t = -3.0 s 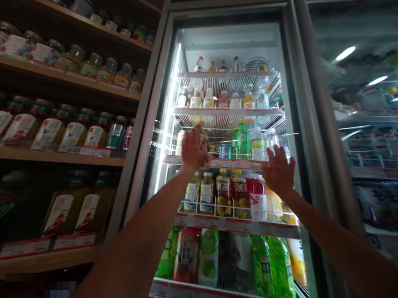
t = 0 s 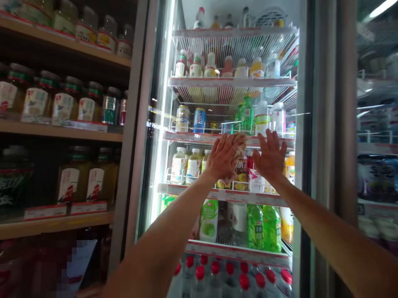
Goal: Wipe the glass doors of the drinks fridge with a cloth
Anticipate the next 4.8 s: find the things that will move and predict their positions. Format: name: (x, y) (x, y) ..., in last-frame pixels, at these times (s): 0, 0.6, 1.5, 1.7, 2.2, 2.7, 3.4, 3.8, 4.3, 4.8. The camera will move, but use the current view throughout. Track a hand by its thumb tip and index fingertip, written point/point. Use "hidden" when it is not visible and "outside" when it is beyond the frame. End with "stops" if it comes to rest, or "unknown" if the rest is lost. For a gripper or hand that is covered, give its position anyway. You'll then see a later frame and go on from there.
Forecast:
beige patterned cloth: (235, 155) (230, 159) (187, 147) (226, 176) (213, 192) (197, 203) (167, 190) (162, 190) (164, 189) (165, 188)
left hand: (230, 155)/(232, 138) (223, 159)/(227, 143) (194, 153)/(189, 135) (220, 177)/(225, 161) (211, 196)/(214, 179) (193, 204)/(196, 187) (170, 194)/(164, 178) (168, 198)/(162, 182) unknown
right hand: (253, 150)/(257, 134) (254, 149)/(258, 135) (256, 155)/(258, 141) (256, 160)/(258, 145) (256, 172)/(260, 154) (257, 177)/(262, 157) (258, 177)/(262, 159) (255, 182)/(262, 163) (253, 184)/(259, 167) (250, 198)/(253, 180)

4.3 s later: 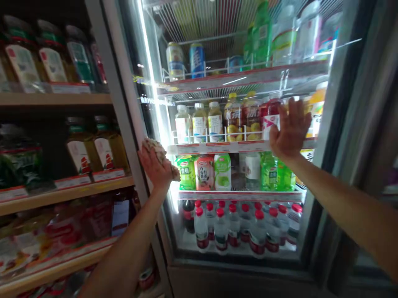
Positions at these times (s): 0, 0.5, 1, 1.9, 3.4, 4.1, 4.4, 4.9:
beige patterned cloth: (172, 146) (173, 144) (176, 153) (219, 169) (260, 160) (260, 175) (309, 128) (328, 130)
right hand: (271, 125)/(279, 104) (267, 141)/(272, 121) (268, 143)/(271, 123) (268, 145)/(270, 126) (265, 166)/(258, 153) (270, 175)/(264, 167) (305, 135)/(301, 124) (305, 149)/(310, 130)

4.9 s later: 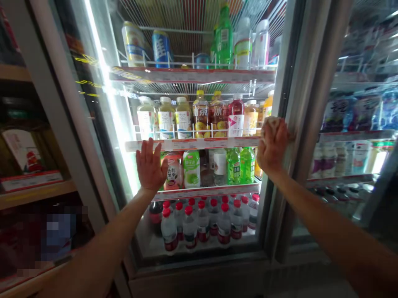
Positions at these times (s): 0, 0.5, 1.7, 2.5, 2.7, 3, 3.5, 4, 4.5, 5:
beige patterned cloth: (271, 131) (261, 142) (237, 130) (165, 204) (161, 150) (154, 196) (160, 194) (207, 186) (237, 186) (264, 177)
left hand: (167, 160)/(160, 143) (168, 177)/(162, 162) (167, 190)/(165, 175) (135, 207)/(134, 190) (132, 200)/(129, 182) (127, 202)/(126, 184) (120, 196)/(116, 178) (174, 181)/(176, 163) (185, 183)/(186, 168) (187, 183)/(186, 167)
right hand: (256, 147)/(260, 130) (253, 158)/(254, 144) (230, 152)/(225, 136) (168, 207)/(151, 205) (164, 171)/(146, 161) (155, 204)/(137, 203) (164, 198)/(145, 198) (213, 190)/(199, 187) (239, 191)/(228, 184) (258, 183)/(257, 171)

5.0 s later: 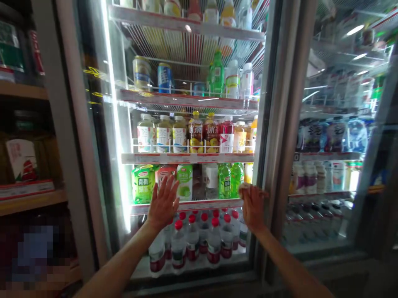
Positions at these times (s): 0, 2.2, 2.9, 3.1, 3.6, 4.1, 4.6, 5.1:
beige patterned cloth: (251, 192) (225, 101) (255, 79) (223, 73) (229, 79) (189, 105) (101, 73) (146, 74)
left hand: (178, 196)/(179, 180) (171, 158)/(171, 143) (157, 111)/(150, 92) (156, 111)/(150, 92) (156, 112)/(149, 92) (199, 107)/(197, 91) (125, 74)/(103, 57) (161, 94)/(164, 77)
right hand: (246, 197)/(245, 186) (222, 119)/(222, 102) (244, 95)/(246, 77) (217, 96)/(215, 70) (224, 101)/(223, 77) (202, 125)/(203, 101) (238, 110)/(243, 96) (238, 111)/(242, 97)

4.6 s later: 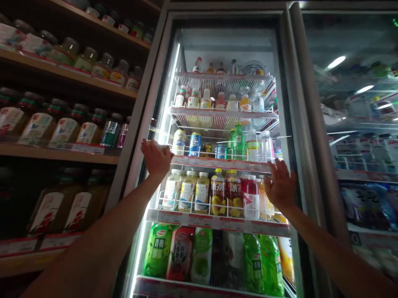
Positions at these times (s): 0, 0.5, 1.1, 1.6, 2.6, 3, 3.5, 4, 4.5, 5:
beige patterned cloth: (158, 150) (187, 149) (161, 148) (189, 152) (216, 187) (211, 194) (211, 192) (204, 190) (165, 190) (163, 207)
left hand: (172, 149)/(162, 140) (195, 162)/(199, 150) (175, 154)/(173, 143) (195, 164)/(198, 153) (210, 198)/(219, 189) (204, 203)/(212, 193) (208, 205)/(216, 193) (205, 204)/(210, 192) (173, 203)/(176, 190) (175, 225)/(178, 209)
right hand: (265, 176)/(268, 163) (265, 178)/(267, 165) (266, 179)/(268, 166) (266, 179)/(267, 166) (267, 180)/(268, 168) (267, 181)/(268, 169) (263, 185)/(265, 173) (262, 187)/(263, 173) (262, 189)/(262, 176) (260, 204)/(260, 188)

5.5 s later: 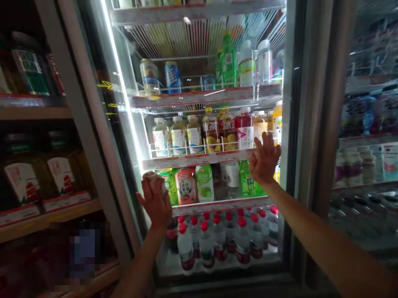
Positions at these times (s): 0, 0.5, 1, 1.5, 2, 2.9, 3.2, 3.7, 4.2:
beige patterned cloth: (153, 182) (141, 198) (153, 189) (166, 180) (187, 174) (227, 207) (207, 167) (229, 157) (221, 144)
left hand: (171, 192)/(169, 179) (161, 201)/(154, 189) unknown
right hand: (249, 156)/(253, 140) (243, 172)/(245, 156) (246, 177)/(246, 162) (246, 177)/(246, 162) (247, 177)/(245, 163) (247, 179)/(245, 164) (247, 180)/(245, 165) (247, 182)/(244, 164) (225, 162)/(221, 149)

